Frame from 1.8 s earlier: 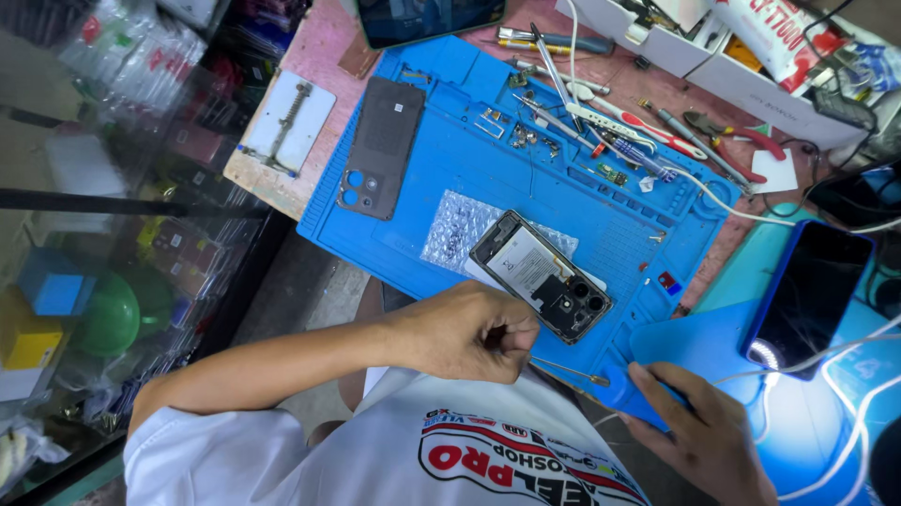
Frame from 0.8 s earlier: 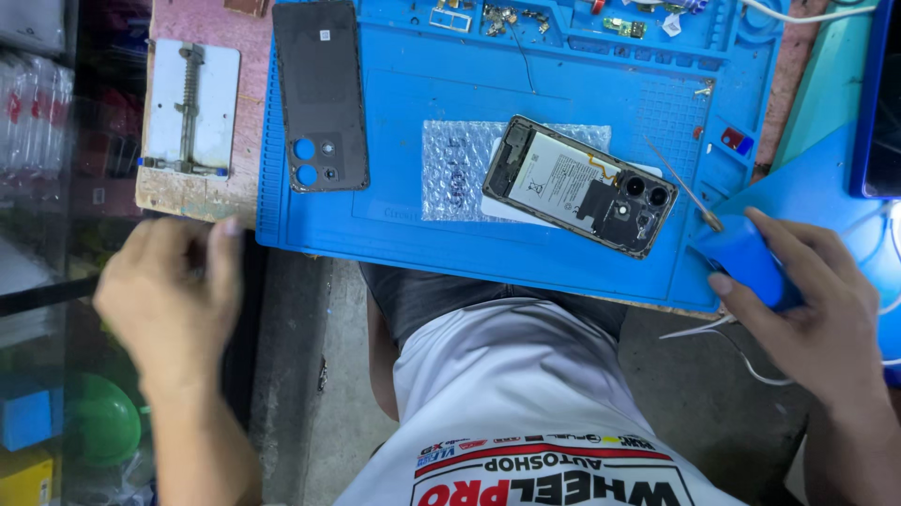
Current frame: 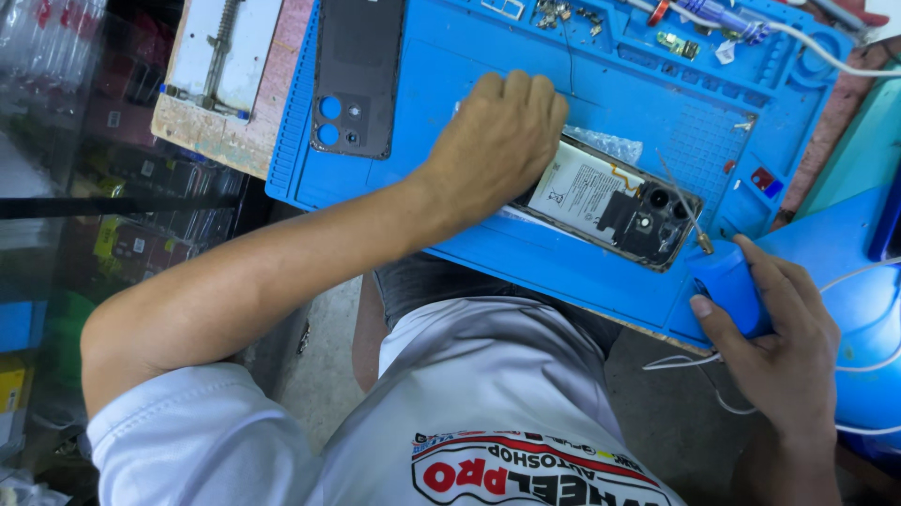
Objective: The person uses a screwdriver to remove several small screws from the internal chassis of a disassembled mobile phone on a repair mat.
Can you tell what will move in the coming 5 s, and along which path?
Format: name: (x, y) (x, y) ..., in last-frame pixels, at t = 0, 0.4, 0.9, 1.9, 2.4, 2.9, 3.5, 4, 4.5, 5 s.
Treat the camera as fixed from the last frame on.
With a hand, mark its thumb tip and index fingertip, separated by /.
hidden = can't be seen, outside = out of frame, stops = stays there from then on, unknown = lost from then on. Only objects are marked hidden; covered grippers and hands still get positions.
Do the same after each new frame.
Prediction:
blue electric screwdriver tool: (724, 278) (717, 269) (680, 240) (669, 206) (690, 219) (701, 211) (701, 213) (696, 216) (716, 223) (700, 242)
opened phone with exposed battery: (602, 198) (592, 194) (594, 193) (581, 202) (582, 201) (580, 203) (557, 194) stops
left hand: (526, 132)/(519, 125) (306, 49)/(300, 26) (564, 257)/(575, 213) (553, 250)/(566, 216) (556, 246)/(567, 211) (573, 260)/(560, 214) (578, 264)/(573, 178) (577, 264)/(569, 178) (585, 260)/(556, 172) (567, 247)/(561, 179)
right hand: (697, 302)/(745, 241) (696, 298)/(740, 236) (676, 271)/(694, 200) (660, 243)/(675, 166) (684, 252)/(699, 179) (697, 238)/(708, 171) (694, 243)/(707, 174) (686, 235)/(702, 169) (701, 251)/(730, 178) (694, 273)/(708, 204)

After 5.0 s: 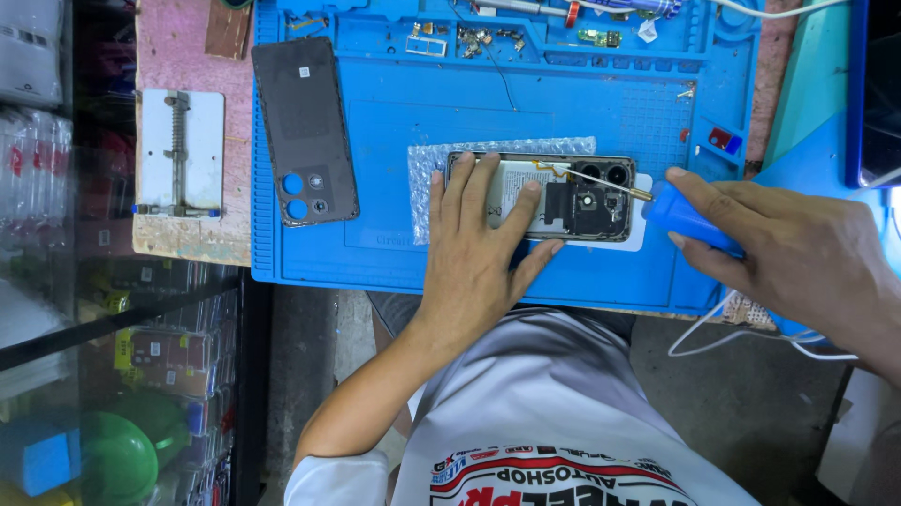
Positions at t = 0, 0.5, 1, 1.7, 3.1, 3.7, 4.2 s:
blue electric screwdriver tool: (681, 215) (651, 204) (681, 203) (717, 195) (690, 203) (681, 198) (694, 206)
right hand: (685, 246)/(679, 178) (661, 236)/(646, 163) (679, 232)/(673, 163) (718, 221)/(706, 155) (685, 229)/(682, 165) (680, 228)/(675, 158) (691, 234)/(688, 170)

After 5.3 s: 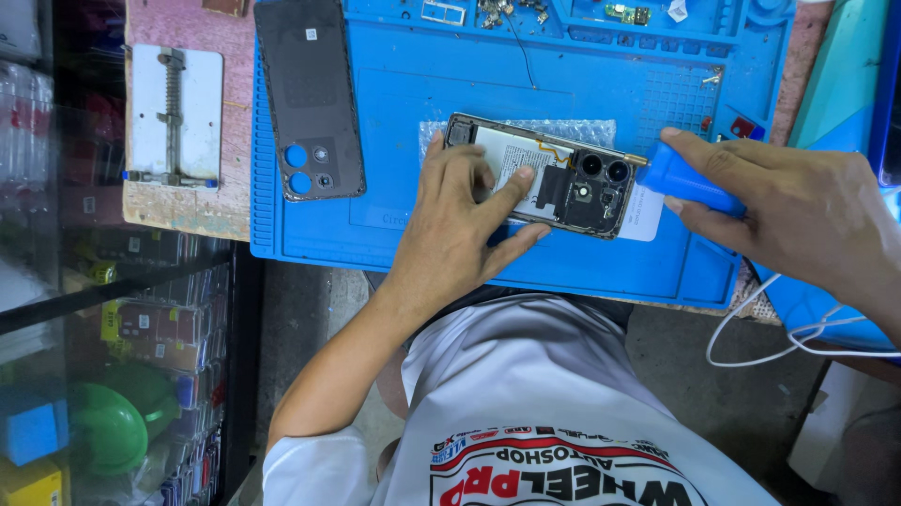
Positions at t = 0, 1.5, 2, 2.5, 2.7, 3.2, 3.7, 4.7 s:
blue electric screwdriver tool: (679, 177) (662, 168) (660, 159) (648, 153) (642, 154) (643, 142) (660, 313) (680, 327)
left hand: (546, 238)/(532, 174) (542, 245)/(532, 185) (542, 245)/(533, 185) (543, 250)/(535, 188) (543, 251)/(535, 189) (544, 251)/(539, 189) (523, 328)/(514, 312) (505, 354)/(489, 350)
right hand: (678, 211)/(671, 133) (668, 206)/(650, 129) (668, 194)/(648, 121) (652, 188)/(631, 116) (641, 188)/(621, 115) (634, 182)/(623, 99) (677, 329)/(644, 260) (703, 358)/(676, 292)

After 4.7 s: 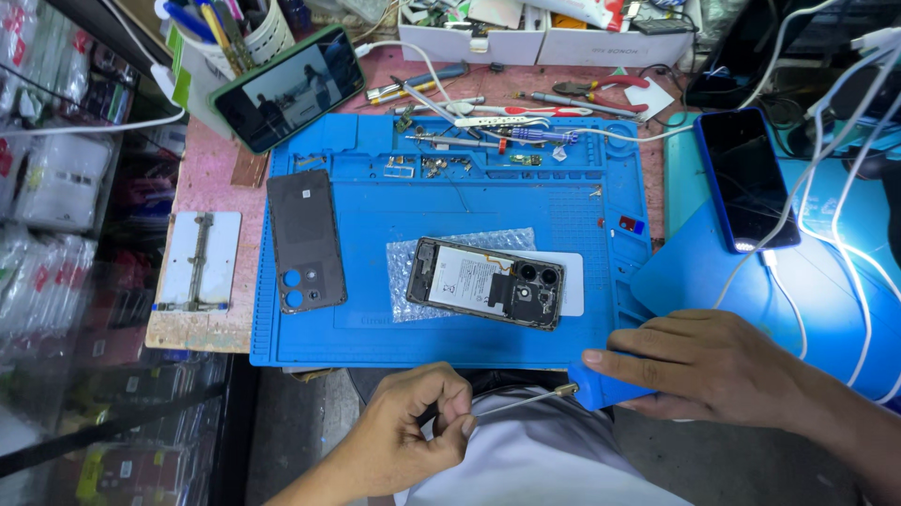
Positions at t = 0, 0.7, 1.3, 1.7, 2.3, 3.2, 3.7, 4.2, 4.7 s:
blue electric screwdriver tool: (602, 384) (658, 299) (651, 308) (661, 305) (651, 311) (616, 305) (599, 301) (600, 299) (594, 296)
opened phone with exposed battery: (486, 282) (486, 282) (486, 282) (486, 282) (488, 295) (464, 297) stops
left hand: (470, 426)/(455, 421) (173, 311)/(165, 351) (320, 178)/(320, 165) (317, 179)/(316, 163) (513, 350)/(521, 292) (493, 344)/(505, 292) (490, 346)/(502, 294) (490, 344)/(502, 294) (485, 342)/(456, 249)
right hand: (638, 416)/(593, 355) (657, 325)/(661, 269) (645, 331)/(651, 276) (653, 328)/(660, 277) (638, 329)/(646, 279) (616, 325)/(607, 279) (604, 324)/(593, 275) (604, 322)/(592, 274) (599, 323)/(585, 273)

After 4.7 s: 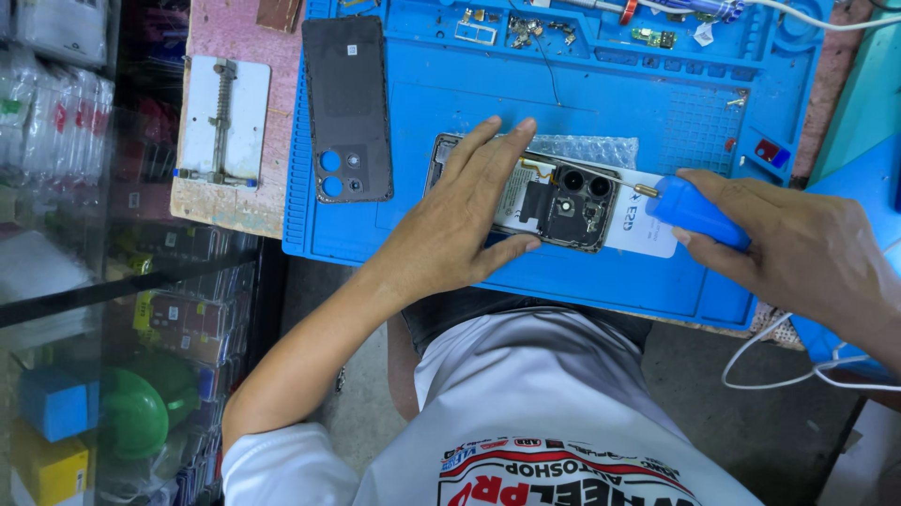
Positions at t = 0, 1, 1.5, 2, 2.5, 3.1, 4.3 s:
blue electric screwdriver tool: (688, 209) (686, 198) (684, 238) (682, 323) (674, 335) (798, 248) (642, 166)
left hand: (538, 250)/(525, 126) (533, 250)/(510, 120) (541, 266)/(519, 163) (522, 333)/(514, 324) (513, 356)/(501, 350) (237, 258)/(250, 273) (516, 241)/(512, 190)
right hand: (685, 243)/(686, 177) (687, 232)/(689, 163) (686, 271)/(673, 204) (714, 361)/(690, 288) (718, 366)/(687, 304) (751, 277)/(777, 219) (649, 199)/(644, 133)

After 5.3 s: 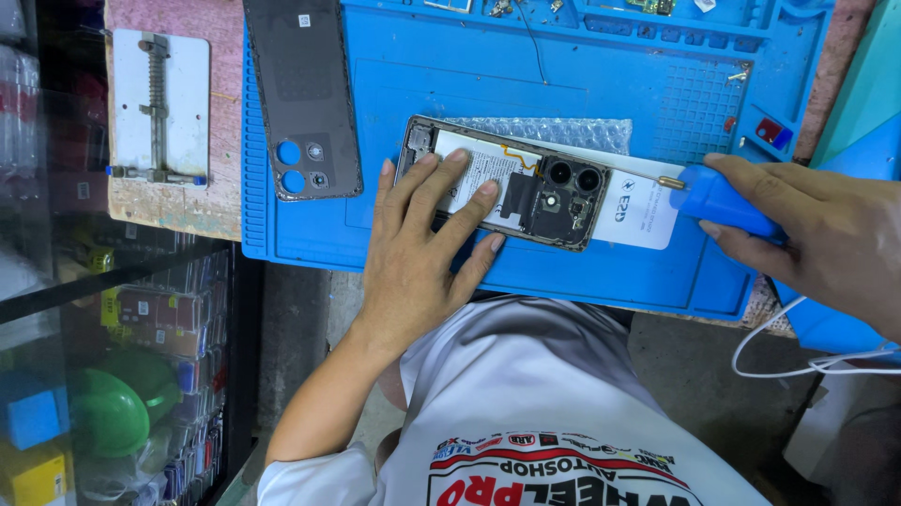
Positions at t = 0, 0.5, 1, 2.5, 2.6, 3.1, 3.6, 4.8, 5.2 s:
blue electric screwdriver tool: (714, 198) (710, 204) (707, 210) (686, 226) (687, 226) (676, 223) (658, 231) (697, 249) (717, 257)
opened phone with exposed battery: (504, 183) (551, 216) (470, 227) (490, 227) (473, 227) (467, 224) (531, 253) stops
left hand: (502, 241)/(500, 188) (549, 254)/(551, 203) (489, 270)/(469, 230) (454, 299)/(467, 246) (429, 293)/(449, 240) (423, 291)/(448, 238) (510, 356)/(522, 277) (524, 350)/(529, 276) (526, 348)/(530, 271)

